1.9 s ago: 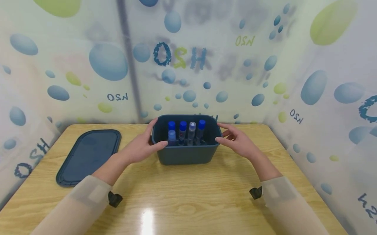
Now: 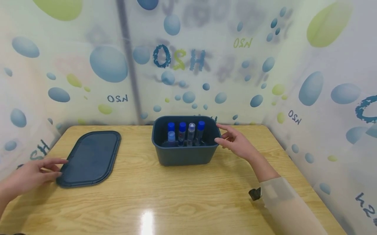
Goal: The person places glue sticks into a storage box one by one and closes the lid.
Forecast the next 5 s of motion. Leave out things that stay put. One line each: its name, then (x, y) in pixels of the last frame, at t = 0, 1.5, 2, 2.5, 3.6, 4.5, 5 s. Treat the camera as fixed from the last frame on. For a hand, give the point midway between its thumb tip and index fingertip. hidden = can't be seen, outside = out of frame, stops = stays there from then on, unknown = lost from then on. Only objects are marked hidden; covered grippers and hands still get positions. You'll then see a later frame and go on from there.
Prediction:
dark blue plastic box lid: (90, 158) (89, 159) (89, 157) (90, 154) (104, 134) (128, 106) (153, 96)
left hand: (60, 168) (58, 172) (56, 167) (63, 162) (75, 142) (101, 111) (127, 97)
right hand: (213, 132) (214, 132) (213, 131) (213, 131) (214, 131) (220, 125) (216, 116)

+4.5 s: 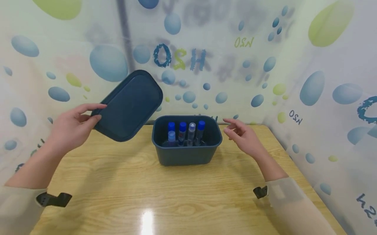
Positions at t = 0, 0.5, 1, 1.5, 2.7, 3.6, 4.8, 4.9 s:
dark blue plastic box lid: (128, 106) (154, 96) (177, 98) (189, 103) (187, 118) (187, 129) stops
left hand: (101, 111) (127, 97) (153, 97) (163, 105) (158, 119) (155, 135) (155, 129) (155, 129)
right hand: (221, 125) (216, 116) (211, 102) (216, 95) (217, 116) (213, 129) stops

